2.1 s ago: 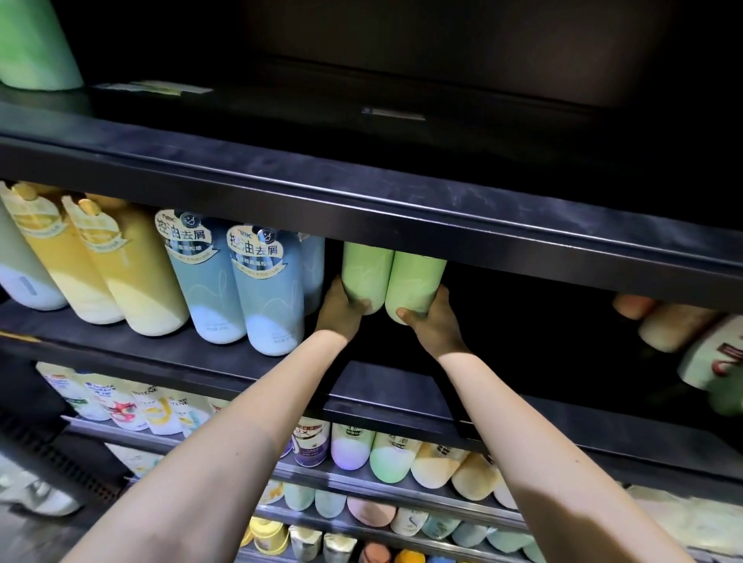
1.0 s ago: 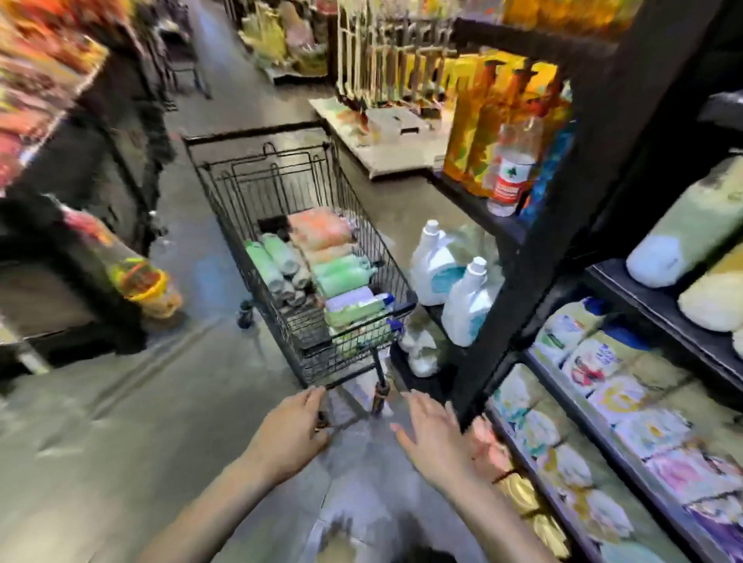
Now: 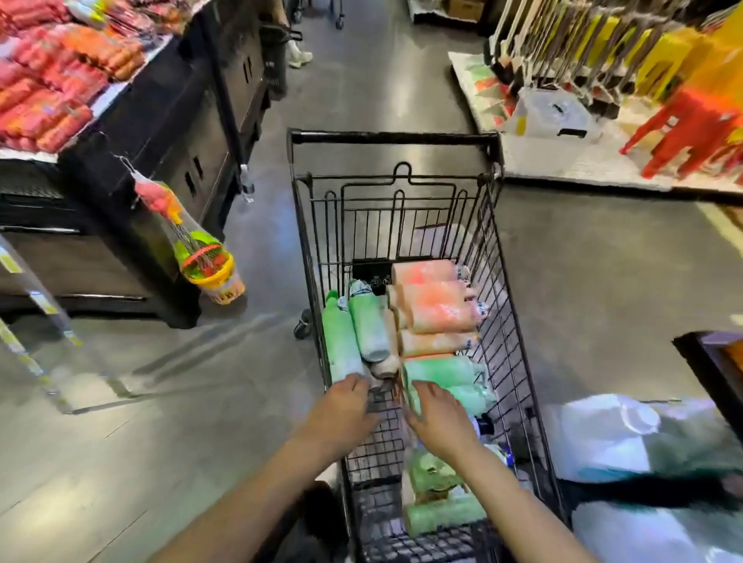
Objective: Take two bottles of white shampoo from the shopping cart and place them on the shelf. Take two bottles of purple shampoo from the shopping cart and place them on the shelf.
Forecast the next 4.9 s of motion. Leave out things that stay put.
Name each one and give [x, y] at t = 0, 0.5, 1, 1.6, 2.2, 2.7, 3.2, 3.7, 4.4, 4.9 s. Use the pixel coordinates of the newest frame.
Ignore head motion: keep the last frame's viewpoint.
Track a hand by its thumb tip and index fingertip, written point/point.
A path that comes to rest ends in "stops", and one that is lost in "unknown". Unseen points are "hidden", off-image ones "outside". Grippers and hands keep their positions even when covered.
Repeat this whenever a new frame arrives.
green shampoo bottle: [340, 339] [340, 339] [337, 331] [335, 331] [404, 356] [490, 423] outside hidden hidden hidden
green shampoo bottle: [369, 323] [369, 323] [369, 327] [422, 375] [458, 388] [543, 472] outside hidden hidden hidden
left hand: [378, 409]/[368, 372] [360, 342]/[350, 339] [348, 345]/[330, 340] [362, 348]/[325, 332] [414, 350]/[405, 352] [485, 433]/[494, 420] outside unknown
right hand: [403, 406]/[413, 383] [373, 321]/[383, 325] [366, 331]/[380, 338] [424, 372]/[432, 386] [460, 391]/[457, 404] [536, 485]/[528, 484] outside unknown

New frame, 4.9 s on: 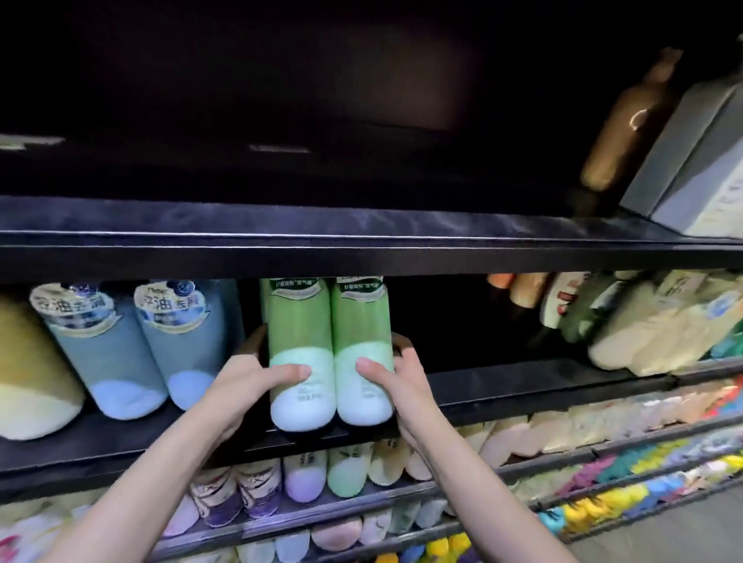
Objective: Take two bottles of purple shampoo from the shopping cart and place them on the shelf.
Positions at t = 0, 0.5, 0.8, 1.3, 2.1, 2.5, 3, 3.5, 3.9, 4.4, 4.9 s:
green shampoo bottle: [301, 348] [296, 338] [299, 335] [293, 334] [286, 331] stops
green shampoo bottle: [362, 346] [358, 336] [359, 334] [354, 329] [344, 340] stops
left hand: [318, 380]/[306, 352] [309, 381]/[280, 318] [315, 384]/[285, 322] [311, 386]/[276, 360] [262, 461]/[221, 420] outside unknown
right hand: [353, 371]/[373, 345] [347, 374]/[374, 325] [346, 380]/[373, 327] [347, 385]/[362, 346] [317, 443]/[314, 396] outside unknown

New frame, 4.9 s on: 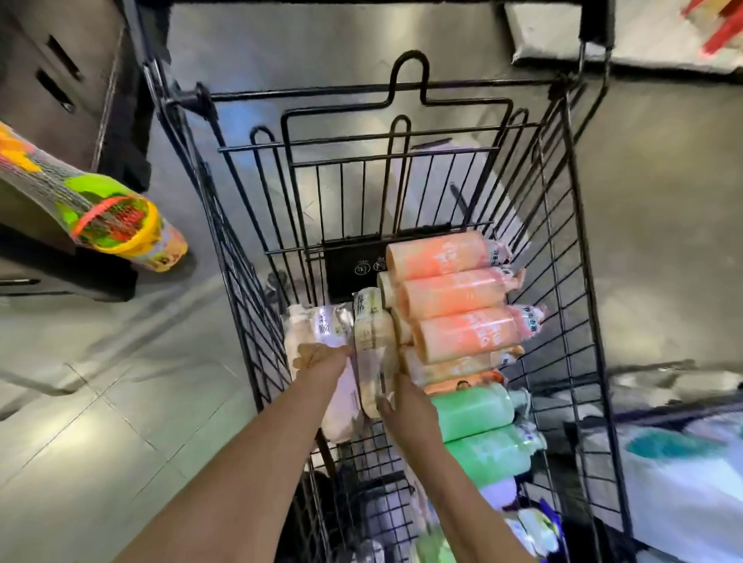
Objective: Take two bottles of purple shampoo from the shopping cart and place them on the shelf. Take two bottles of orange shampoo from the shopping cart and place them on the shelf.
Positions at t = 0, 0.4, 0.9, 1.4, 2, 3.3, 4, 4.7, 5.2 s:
pale pink shampoo bottle: [338, 377] [341, 373] [335, 285] [345, 300] outside hidden hidden hidden hidden
cream white shampoo bottle: [375, 352] [379, 354] [373, 347] [367, 394] outside hidden hidden hidden hidden
left hand: [350, 347]/[313, 351] [362, 369]/[318, 348] [355, 279]/[314, 251] [369, 289]/[332, 260] outside unknown
right hand: [380, 395]/[393, 387] [392, 400]/[395, 386] [345, 408]/[389, 389] [350, 399]/[366, 396] outside unknown

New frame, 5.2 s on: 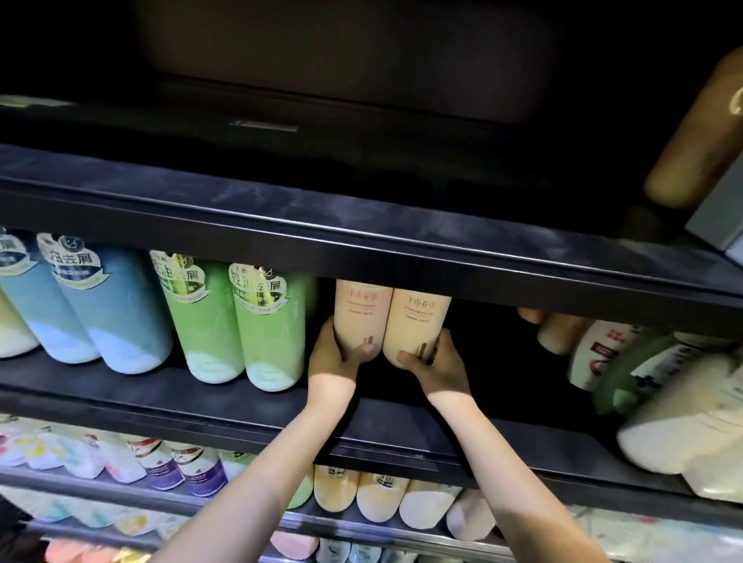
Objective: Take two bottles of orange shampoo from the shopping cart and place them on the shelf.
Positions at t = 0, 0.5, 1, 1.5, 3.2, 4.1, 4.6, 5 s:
pale pink shampoo bottle: [361, 316] [363, 309] [355, 301] stops
cream white shampoo bottle: [414, 325] [409, 318] [406, 305] stops
left hand: [372, 344]/[347, 314] [369, 324]/[341, 296] [348, 430]/[329, 380] outside outside outside outside unknown
right hand: [397, 354]/[420, 333] [399, 333]/[419, 310] [377, 393]/[404, 367] outside outside outside outside outside

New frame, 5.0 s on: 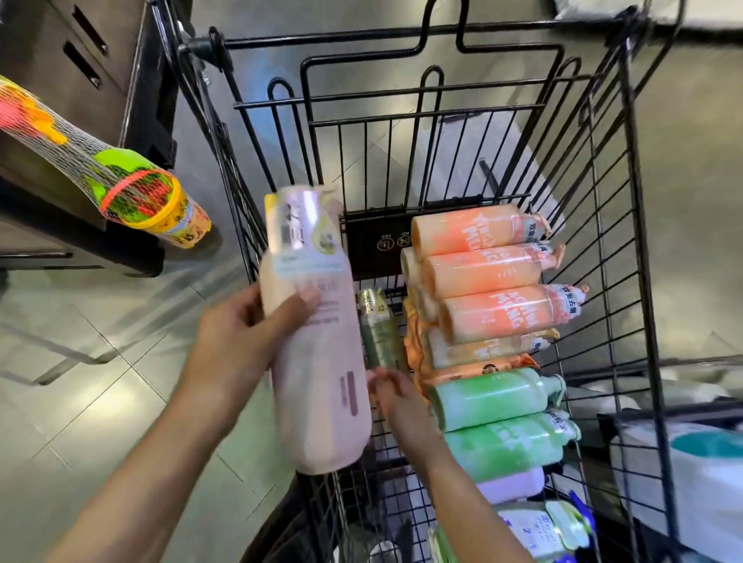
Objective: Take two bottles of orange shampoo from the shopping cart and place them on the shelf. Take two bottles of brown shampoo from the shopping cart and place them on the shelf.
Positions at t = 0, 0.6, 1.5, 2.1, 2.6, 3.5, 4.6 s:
pale pink shampoo bottle: [316, 334] [271, 318] hidden hidden hidden hidden hidden
pale pink shampoo bottle: [334, 336] [347, 352] hidden hidden hidden hidden hidden
left hand: [329, 297]/[311, 293] [277, 273]/[275, 271] unknown
right hand: [368, 378]/[365, 374] [329, 368]/[342, 366] unknown

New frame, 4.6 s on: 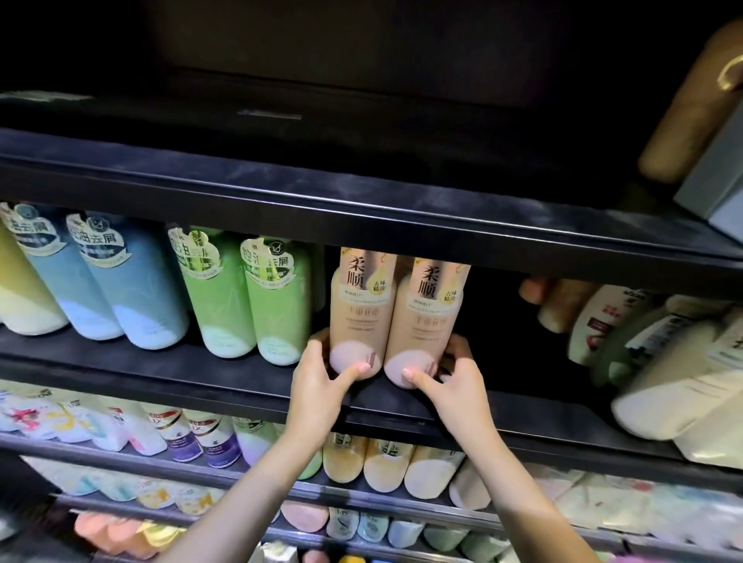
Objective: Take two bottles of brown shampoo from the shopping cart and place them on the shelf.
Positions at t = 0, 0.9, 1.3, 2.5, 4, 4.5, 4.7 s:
pale pink shampoo bottle: [361, 313] [347, 307] [351, 305] hidden hidden hidden hidden
left hand: [371, 366]/[341, 339] [358, 362]/[328, 369] [347, 382]/[317, 349] unknown
right hand: [405, 376]/[432, 342] [384, 372]/[415, 370] [396, 382]/[432, 356] outside outside unknown

